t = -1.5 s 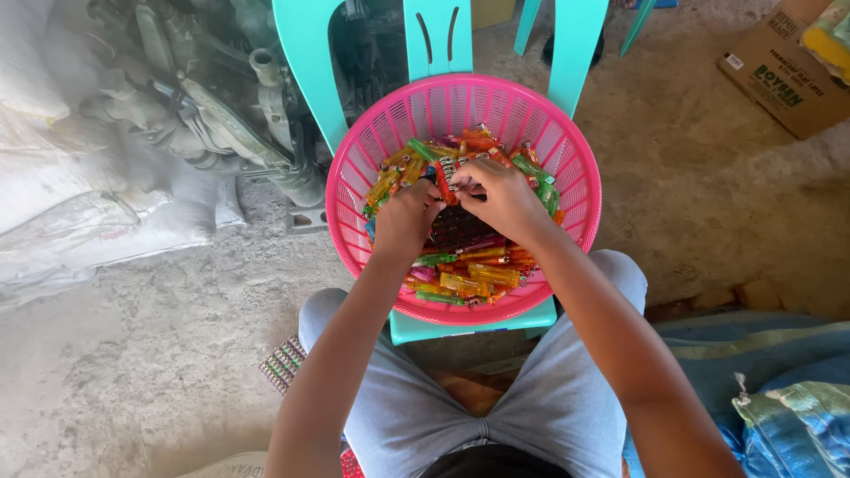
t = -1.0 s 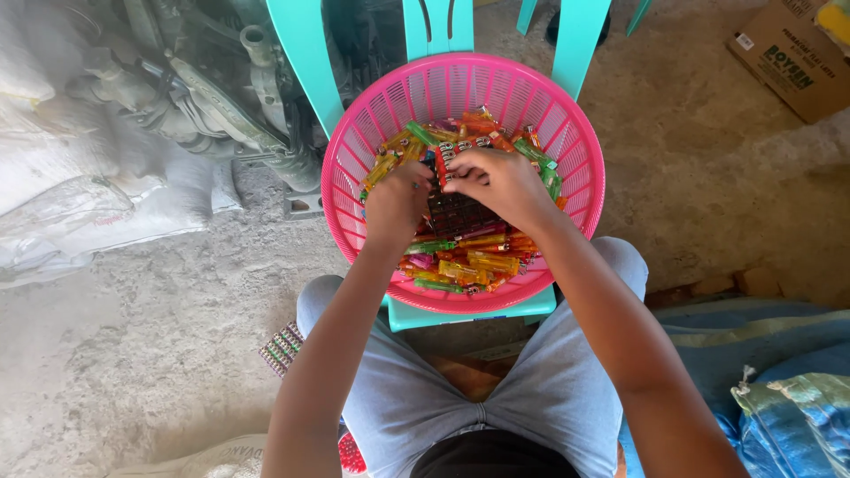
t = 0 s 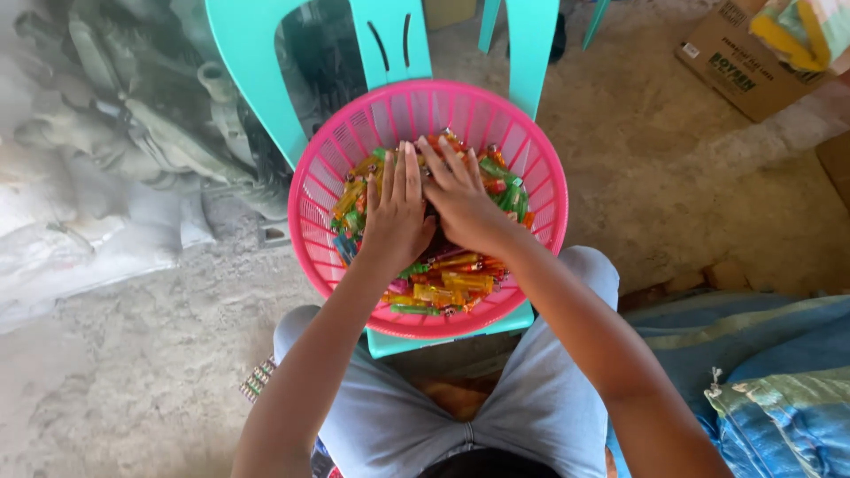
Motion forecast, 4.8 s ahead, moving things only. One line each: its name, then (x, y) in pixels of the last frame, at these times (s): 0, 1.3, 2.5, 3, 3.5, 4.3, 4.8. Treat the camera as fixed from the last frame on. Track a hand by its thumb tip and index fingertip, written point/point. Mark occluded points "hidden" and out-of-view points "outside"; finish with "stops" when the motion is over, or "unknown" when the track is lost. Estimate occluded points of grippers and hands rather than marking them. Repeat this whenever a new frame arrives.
orange lighter: hidden hidden hidden hidden hidden (435, 183) (444, 198)
left hand: (431, 221)/(407, 150) (427, 223)/(382, 147) (423, 216)/(401, 154) (424, 217)/(401, 155) (433, 213)/(414, 162) (419, 192)/(404, 155) (437, 200)/(441, 184)
right hand: (447, 211)/(416, 172) (426, 208)/(432, 192) (429, 204)/(425, 189) (428, 206)/(428, 187) (490, 263)/(499, 252) (455, 193)/(458, 178) (441, 215)/(440, 202)

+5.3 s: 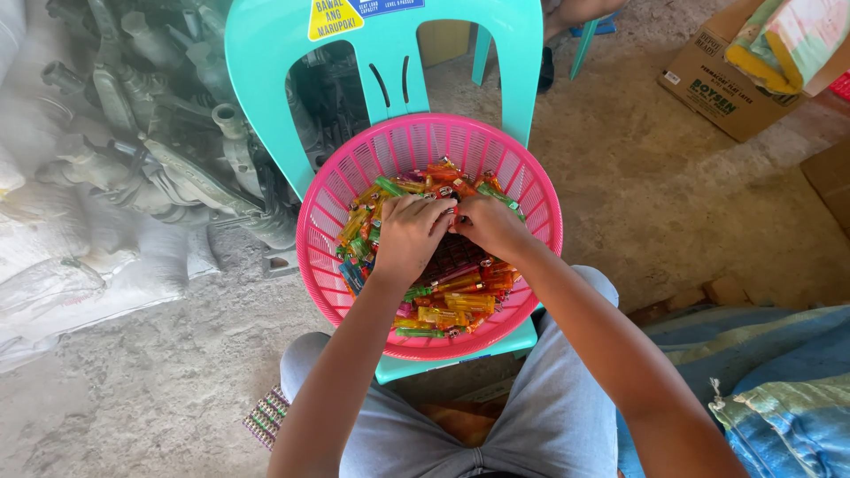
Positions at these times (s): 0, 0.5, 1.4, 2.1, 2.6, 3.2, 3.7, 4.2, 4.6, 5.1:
orange lighter: hidden hidden hidden (476, 186) (458, 196) (461, 200) (495, 196) (499, 209) (508, 208) (475, 218)
left hand: (450, 215)/(450, 202) (458, 223)/(459, 210) (452, 208)/(459, 194) (450, 202)/(448, 175) (445, 196)/(444, 175) (450, 204)/(454, 174) (431, 200)/(443, 171) (468, 219)/(471, 187) (466, 217)/(451, 159) (457, 223)/(459, 181)
right hand: (452, 231)/(455, 218) (459, 241)/(463, 223) (503, 264)/(498, 253) (484, 196)/(480, 180) (467, 211)/(465, 197) (462, 221)/(465, 194) (476, 213)/(486, 198) (468, 209)/(493, 205) (469, 213)/(497, 208) (464, 221)/(468, 209)

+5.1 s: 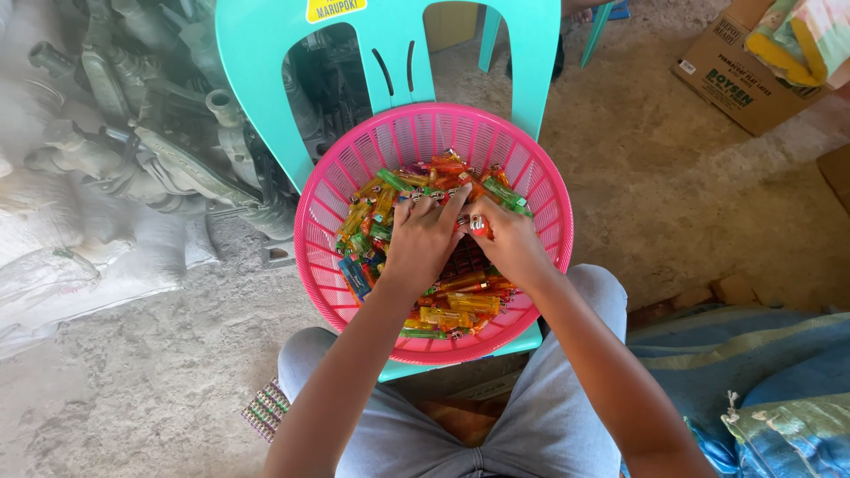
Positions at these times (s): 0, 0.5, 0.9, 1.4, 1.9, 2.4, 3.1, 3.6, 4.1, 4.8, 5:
black grid lighter tray: (458, 252) (458, 252) (458, 252) (458, 252) (458, 252) (458, 252) (458, 252) (458, 252) (458, 252) (437, 254) (425, 251)
orange lighter: (462, 218) (459, 220) (456, 222) (450, 225) (433, 231) stops
orange lighter: (481, 227) (474, 230) (477, 223) (475, 218) (499, 202) (468, 219) hidden hidden hidden hidden hidden
left hand: (461, 232)/(464, 187) (456, 230)/(466, 182) (460, 227)/(463, 179) (431, 226)/(448, 182) (439, 217)/(447, 179) (457, 218)/(462, 198) (458, 228)/(462, 215) (454, 234)/(460, 225) (451, 224)/(462, 207) (419, 238)/(441, 213) (403, 236)/(428, 208)
right hand: (469, 229)/(474, 217) (479, 235)/(473, 218) (476, 229)/(474, 217) (468, 224)/(466, 205) (466, 214)/(491, 197) (463, 236)/(475, 214) (462, 239)/(465, 229) (461, 240)/(471, 233) (459, 235)/(461, 225) (445, 283)/(447, 237) (435, 277)/(436, 231)

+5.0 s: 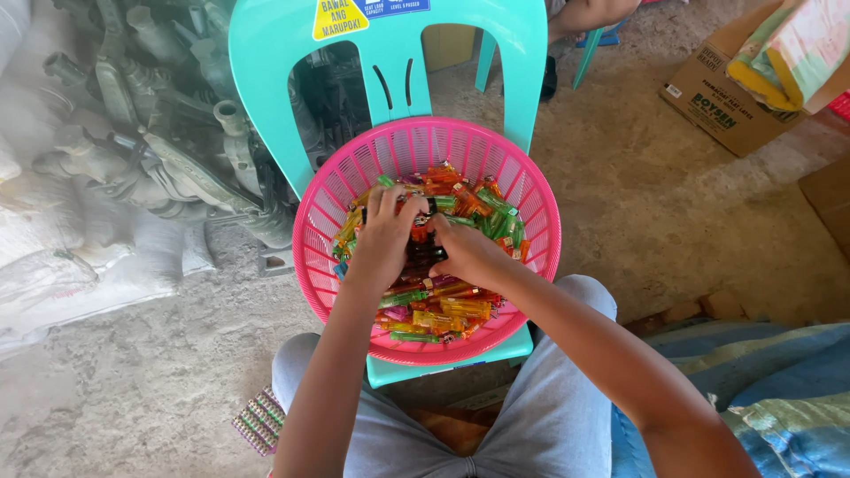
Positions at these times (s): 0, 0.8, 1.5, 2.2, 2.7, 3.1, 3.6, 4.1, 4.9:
orange lighter: hidden hidden (471, 188) (439, 207) (433, 222) (436, 229) stops
left hand: (399, 234)/(423, 207) (416, 271)/(373, 206) (398, 260)/(366, 206) (428, 233)/(422, 200) (420, 228)/(424, 199) (432, 236)/(431, 215) (428, 233)/(421, 208) (429, 236)/(427, 206) (397, 213)/(402, 199)
right hand: (431, 274)/(431, 231) (449, 270)/(436, 196) (483, 184)/(479, 169) (469, 190)/(463, 180) (440, 231)/(442, 219) (444, 237)/(450, 228) (439, 240)/(446, 233) (446, 238)/(449, 227) (473, 205)/(483, 184)

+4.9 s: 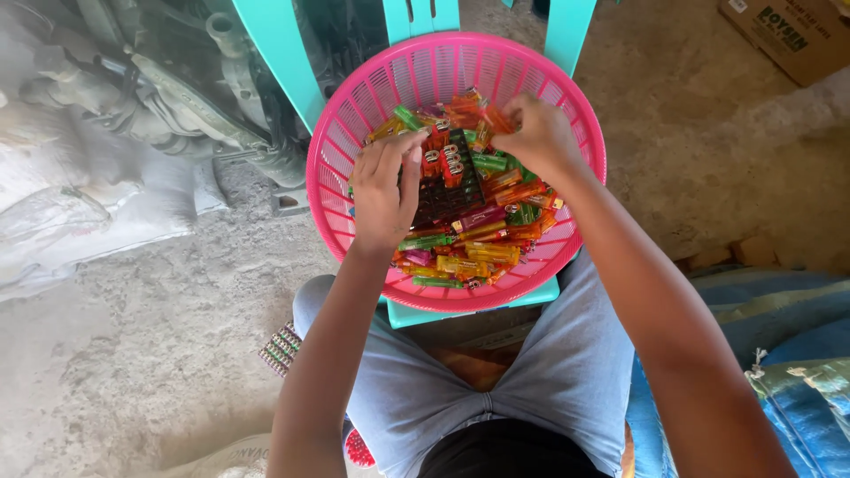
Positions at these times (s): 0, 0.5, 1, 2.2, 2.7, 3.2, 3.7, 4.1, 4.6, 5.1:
orange lighter: (449, 158) (449, 158) (471, 118) (368, 164) (379, 166) (384, 166) (382, 166) (381, 163) (379, 160) (376, 157)
orange lighter: (452, 167) (452, 167) (469, 130) (395, 165) (405, 169) (408, 169) (408, 167) (397, 175) (402, 174) (424, 166)
orange lighter: (453, 175) (453, 175) (469, 141) (461, 150) (457, 141) (460, 144) (460, 146) stops
orange lighter: (499, 121) (473, 138) (527, 106) (483, 125) (472, 129) (474, 131) (488, 126) (436, 163) (439, 154) (478, 127)
left hand: (414, 151)/(420, 134) (396, 145)/(399, 125) (410, 160)/(413, 123) (401, 168)/(379, 140) (411, 174)/(401, 156) (416, 174)/(398, 155) (414, 175)/(402, 160) (422, 182)/(411, 162) (426, 183)/(403, 175) (390, 155)/(387, 147)
right hand: (499, 144)/(511, 120) (461, 168)/(466, 136) (482, 142)/(517, 100) (467, 144)/(477, 121) (457, 150)/(469, 124) (459, 153)/(471, 119) (462, 136)/(478, 126) (428, 175)/(428, 158) (443, 167)/(449, 150) (465, 132)/(473, 125)

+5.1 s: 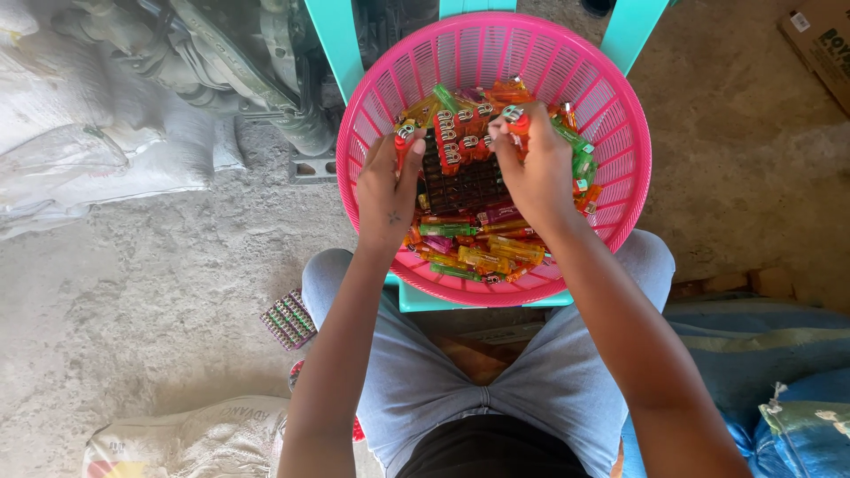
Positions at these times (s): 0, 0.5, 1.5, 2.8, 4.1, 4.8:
orange lighter: (404, 143) (437, 167) (441, 175) hidden (454, 173) (454, 173)
orange lighter: (517, 125) (524, 130) (473, 160) (455, 174) (455, 184) (455, 184)
left hand: (419, 143)/(416, 134) (445, 169)/(423, 139) (449, 183)/(432, 153) (457, 193)/(451, 145) (435, 162)/(431, 145) (437, 170)/(435, 150)
right hand: (499, 129)/(508, 123) (495, 136)/(507, 134) (451, 181)/(466, 155) (459, 178)/(457, 158) (574, 202)/(566, 183) (559, 193)/(561, 175)

